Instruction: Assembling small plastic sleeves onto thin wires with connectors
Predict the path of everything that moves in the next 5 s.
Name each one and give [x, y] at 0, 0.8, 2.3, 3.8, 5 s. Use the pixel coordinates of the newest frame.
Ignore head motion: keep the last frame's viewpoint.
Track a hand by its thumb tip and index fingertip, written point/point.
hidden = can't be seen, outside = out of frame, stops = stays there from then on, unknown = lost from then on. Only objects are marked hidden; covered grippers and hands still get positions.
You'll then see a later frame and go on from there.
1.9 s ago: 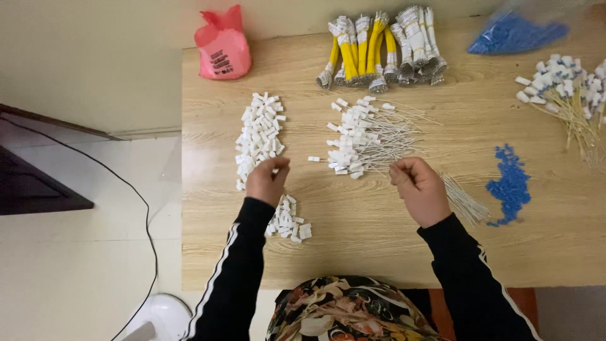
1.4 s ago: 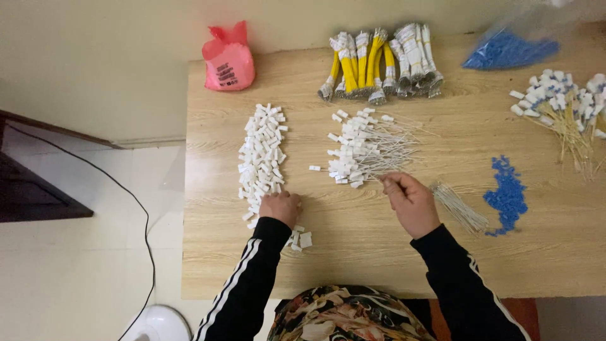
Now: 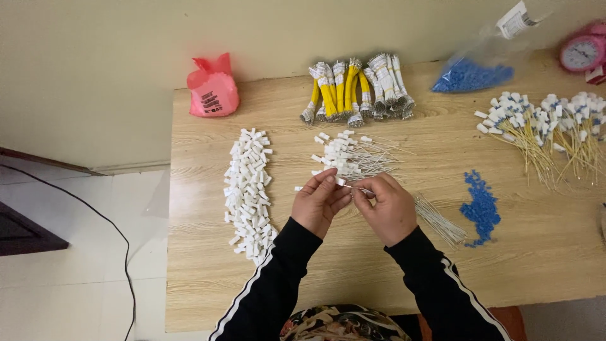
small white plastic sleeve: [340, 181] [347, 183] [348, 194] [339, 182] [349, 186]
left hand: [331, 179]/[335, 171] [340, 181]/[340, 176] [347, 192]/[348, 185] [330, 176]/[332, 171] [341, 182]/[339, 178]

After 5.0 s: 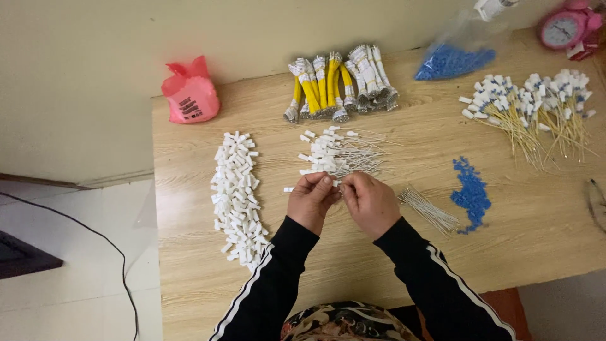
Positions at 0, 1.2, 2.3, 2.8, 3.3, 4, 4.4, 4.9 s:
bunch of thin white wires: [426, 208] [413, 200] [520, 175] [383, 213] [364, 210] stops
left hand: [328, 179]/[325, 175] [376, 223]/[379, 215] [416, 247]/[417, 205] [341, 190]/[354, 178] [277, 238]/[275, 231] [286, 256]/[283, 247] [314, 222]/[315, 211] [328, 207]/[334, 194]
right hand: [344, 187]/[345, 184] [413, 204]/[418, 202] [514, 169]/[502, 177] [375, 221]/[372, 212] [355, 212]/[355, 224] [346, 214]/[348, 211] [344, 207]/[347, 210] [348, 212]/[350, 208]

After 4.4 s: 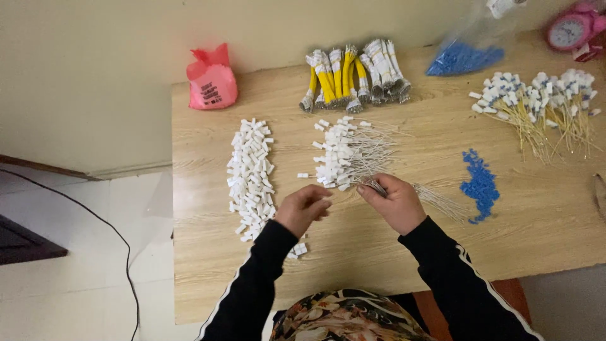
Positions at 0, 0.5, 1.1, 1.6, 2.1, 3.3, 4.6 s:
bunch of thin white wires: [377, 187] [377, 185] [377, 184] [373, 177] [439, 153] [382, 184] [387, 179]
small white plastic sleeve: hidden [350, 184] [353, 182] [351, 178] [329, 177] hidden hidden
left hand: [329, 203]/[329, 193] [344, 187]/[350, 175] [346, 184]/[350, 176] [345, 179]/[349, 172] [326, 176]/[327, 171] [353, 186]/[355, 179] [343, 175]/[348, 167]
right hand: [361, 185]/[363, 188] [366, 188]/[368, 184] [367, 186]/[366, 179] [363, 178]/[364, 176] [431, 142]/[422, 148] [371, 186]/[369, 182] [373, 180]/[374, 177]

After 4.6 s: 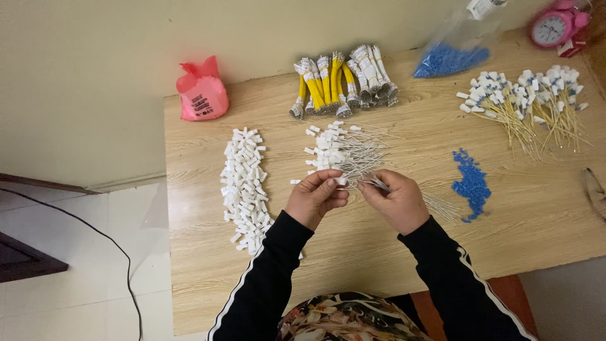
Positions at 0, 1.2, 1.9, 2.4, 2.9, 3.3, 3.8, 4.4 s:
bunch of thin white wires: [378, 184] [373, 185] [365, 185] [366, 180] [432, 155] [375, 183] [369, 194] [365, 182]
small white plastic sleeve: [341, 181] [339, 183] [341, 182] [347, 181] [312, 173] hidden hidden hidden
left hand: [335, 181]/[340, 173] [331, 173]/[340, 183] [334, 169]/[341, 185] [341, 170]/[346, 183] [321, 175]/[310, 164] [285, 235]/[281, 222] [305, 240]/[301, 227] [338, 192]/[339, 177]
right hand: [363, 186]/[365, 183] [359, 186]/[363, 181] [355, 187]/[355, 180] [358, 181]/[358, 182] [427, 152]/[418, 158] [368, 186]/[368, 188] [360, 192]/[360, 194] [352, 186]/[350, 189]

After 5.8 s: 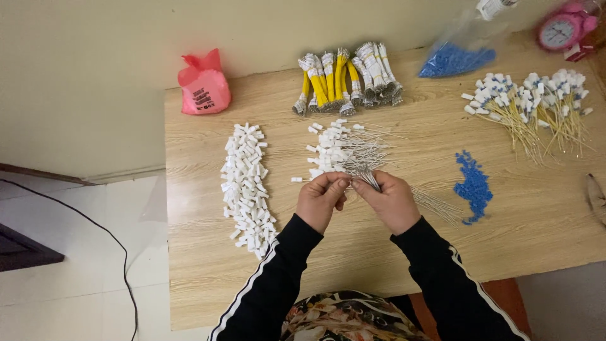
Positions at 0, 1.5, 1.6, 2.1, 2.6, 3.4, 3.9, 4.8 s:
bunch of thin white wires: [369, 179] [370, 180] [370, 179] [372, 178] [363, 179] [385, 158] [379, 169] [381, 169]
small white plastic sleeve: hidden [330, 181] [327, 178] [328, 180] [326, 180] hidden hidden [340, 169]
left hand: [345, 182]/[347, 178] [343, 186]/[343, 171] [337, 181]/[339, 168] [339, 183]/[341, 169] [338, 180]/[339, 170] [344, 162]/[351, 158] [352, 166]/[355, 165] [342, 177]/[340, 162]
right hand: [360, 184]/[365, 186] [356, 184]/[359, 182] [355, 181]/[361, 181] [363, 184]/[363, 181] [354, 183]/[354, 179] [377, 160]/[375, 170] [364, 171]/[367, 176] [366, 172]/[364, 169]

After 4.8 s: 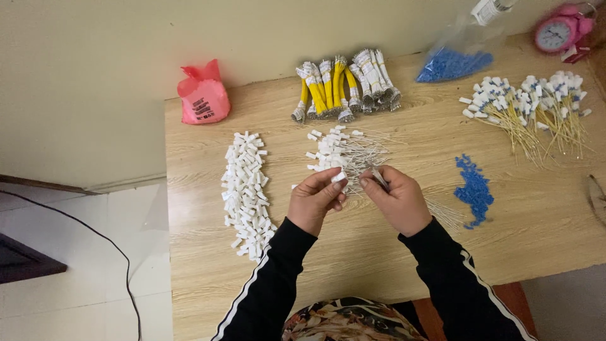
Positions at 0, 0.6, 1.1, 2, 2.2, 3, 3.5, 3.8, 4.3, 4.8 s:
bunch of thin white wires: [379, 177] [374, 180] [372, 183] [367, 180] [424, 159] [414, 161] [391, 168] [370, 178] [377, 182] [380, 180]
left hand: [340, 185]/[338, 170] [338, 186]/[343, 172] [339, 183]/[344, 175] [340, 181]/[343, 175] [336, 175]/[336, 170] [257, 145]/[258, 135] [271, 154]/[268, 144] [320, 178]/[316, 173] [337, 183]/[338, 174] [339, 184]/[336, 170]
right hand: [364, 180]/[362, 177] [364, 184]/[367, 179] [363, 186]/[363, 181] [363, 180]/[365, 188] [410, 155]/[398, 160] [407, 164]/[401, 169] [381, 173]/[381, 181] [355, 181]/[357, 178] [359, 183]/[359, 184] [362, 182]/[363, 185]

